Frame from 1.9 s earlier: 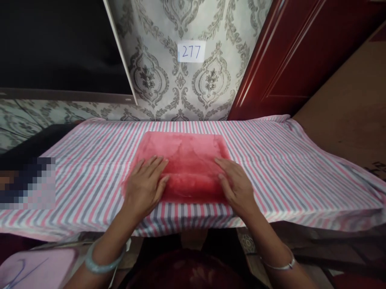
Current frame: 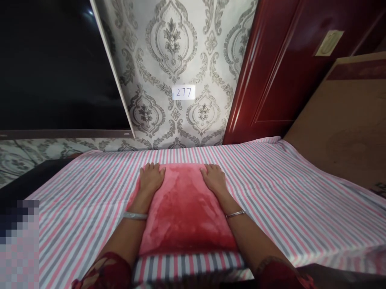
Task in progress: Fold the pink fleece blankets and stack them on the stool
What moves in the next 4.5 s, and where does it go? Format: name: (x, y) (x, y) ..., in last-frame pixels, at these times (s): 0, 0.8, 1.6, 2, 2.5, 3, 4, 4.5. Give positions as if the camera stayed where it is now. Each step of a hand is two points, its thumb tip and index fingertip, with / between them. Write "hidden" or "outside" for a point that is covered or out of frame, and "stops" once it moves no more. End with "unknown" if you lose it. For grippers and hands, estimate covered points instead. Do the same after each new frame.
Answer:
left hand: (163, 168)/(159, 166) (188, 217)/(192, 200) (186, 231)/(194, 213) (187, 232)/(192, 215) (148, 234)/(151, 215) (149, 235)/(151, 214) (194, 237)/(197, 212) (208, 244)/(220, 221)
right hand: (202, 169)/(204, 167) (201, 169)/(204, 164) (178, 170)/(178, 165) (179, 170)/(178, 161) (144, 202)/(137, 188) (149, 175)/(147, 168) (200, 190)/(192, 179) (199, 171)/(196, 164)

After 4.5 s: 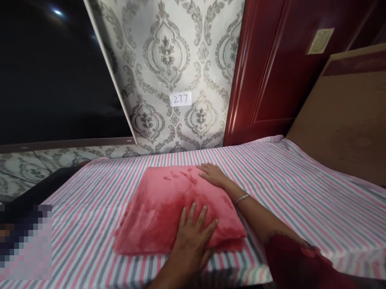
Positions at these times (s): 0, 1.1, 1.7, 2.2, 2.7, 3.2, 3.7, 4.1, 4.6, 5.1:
left hand: (207, 245)/(218, 221) (189, 255)/(191, 232) (186, 255)/(190, 232) (154, 208)/(166, 191) (170, 181)/(173, 171) (168, 175)/(170, 169) (190, 192)/(196, 180) (191, 182)/(194, 170) (189, 169)/(188, 163) (221, 196)/(227, 184)
right hand: (198, 173)/(196, 166) (172, 209)/(165, 195) (178, 180)/(176, 170) (142, 258)/(130, 236) (140, 258)/(127, 234) (140, 254)/(128, 233) (172, 252)/(159, 229) (177, 258)/(165, 230) (177, 255)/(165, 226) (205, 246)/(193, 222)

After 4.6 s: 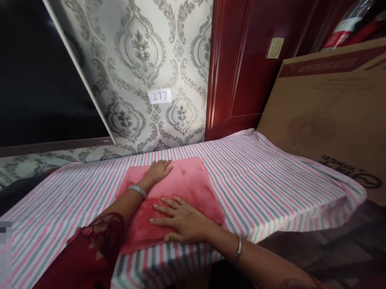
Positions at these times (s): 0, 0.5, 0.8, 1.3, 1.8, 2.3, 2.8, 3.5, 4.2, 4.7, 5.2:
left hand: (172, 166)/(172, 160) (202, 187)/(208, 175) (202, 173)/(204, 165) (198, 162)/(198, 158) (182, 186)/(185, 172) (150, 213)/(150, 193) (145, 211)/(145, 195) (174, 250)/(177, 227) (171, 250)/(176, 227) (154, 247)/(154, 228) (158, 249)/(154, 229)
right hand: (162, 246)/(150, 222) (188, 232)/(176, 213) (189, 233)/(177, 214) (189, 231)/(177, 212) (190, 230)/(179, 211) (186, 208)/(182, 190) (190, 204)/(185, 190) (170, 209)/(159, 196) (177, 171)/(177, 164) (143, 217)/(131, 211) (149, 178)/(148, 170)

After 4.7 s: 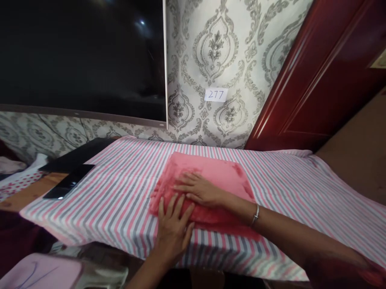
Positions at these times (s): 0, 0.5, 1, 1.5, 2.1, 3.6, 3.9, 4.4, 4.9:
left hand: (193, 222)/(195, 207) (193, 226)/(193, 207) (192, 227)/(193, 206) (170, 213)/(175, 201) (172, 216)/(176, 203) (207, 211)/(215, 196) (209, 211)/(214, 196) (206, 215)/(210, 197) (163, 207)/(177, 194)
right hand: (186, 194)/(176, 185) (189, 164)/(187, 157) (190, 161)/(190, 155) (164, 190)/(155, 183) (170, 156)/(169, 156) (229, 165)/(227, 161) (243, 165)/(239, 159) (249, 236)/(248, 210) (252, 230)/(248, 211)

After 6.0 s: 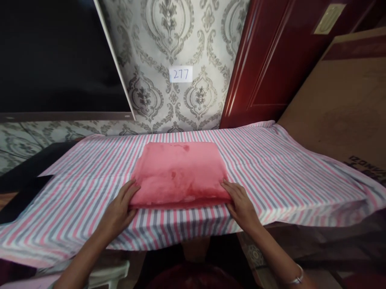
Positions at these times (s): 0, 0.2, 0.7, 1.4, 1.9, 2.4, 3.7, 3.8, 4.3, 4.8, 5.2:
pink fleece blanket: (180, 174) (180, 173) (186, 160) (183, 185) stops
left hand: (132, 204)/(140, 186) (129, 198)/(137, 182) (108, 113)/(110, 111) (155, 145)/(150, 144) (169, 158)/(163, 149) (168, 157)/(163, 149) (173, 180)/(167, 164) (175, 179)/(169, 162) (170, 162)/(169, 152) (156, 153)/(153, 148) (166, 154)/(165, 146)
right hand: (229, 200)/(222, 183) (232, 193)/(222, 180) (265, 103)/(262, 95) (208, 144)/(209, 139) (188, 159)/(187, 150) (206, 151)/(204, 147) (197, 146)/(200, 140) (187, 154)/(189, 144) (174, 174)/(176, 160) (174, 174)/(176, 160) (173, 163)/(169, 154)

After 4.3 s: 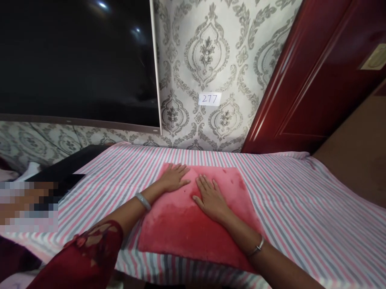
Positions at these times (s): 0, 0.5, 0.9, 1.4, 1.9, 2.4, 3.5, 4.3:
left hand: (190, 181)/(189, 169) (177, 168)/(174, 162) (187, 172)/(186, 163) (183, 172)/(179, 166) (174, 169)/(171, 163) (203, 239)/(203, 205) (203, 194)/(202, 176) (181, 175)/(175, 165)
right hand: (193, 195)/(196, 180) (193, 194)/(196, 179) (193, 182)/(190, 172) (214, 172)/(213, 169) (227, 171)/(226, 167) (202, 227)/(201, 203) (211, 190)/(208, 176) (226, 180)/(230, 172)

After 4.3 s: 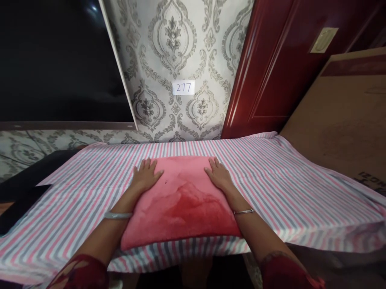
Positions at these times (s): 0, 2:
pink fleece blanket: (182, 198) (188, 159)
left hand: (161, 170)/(155, 161) (132, 165)/(128, 152)
right hand: (205, 167)/(209, 159) (231, 166)/(234, 158)

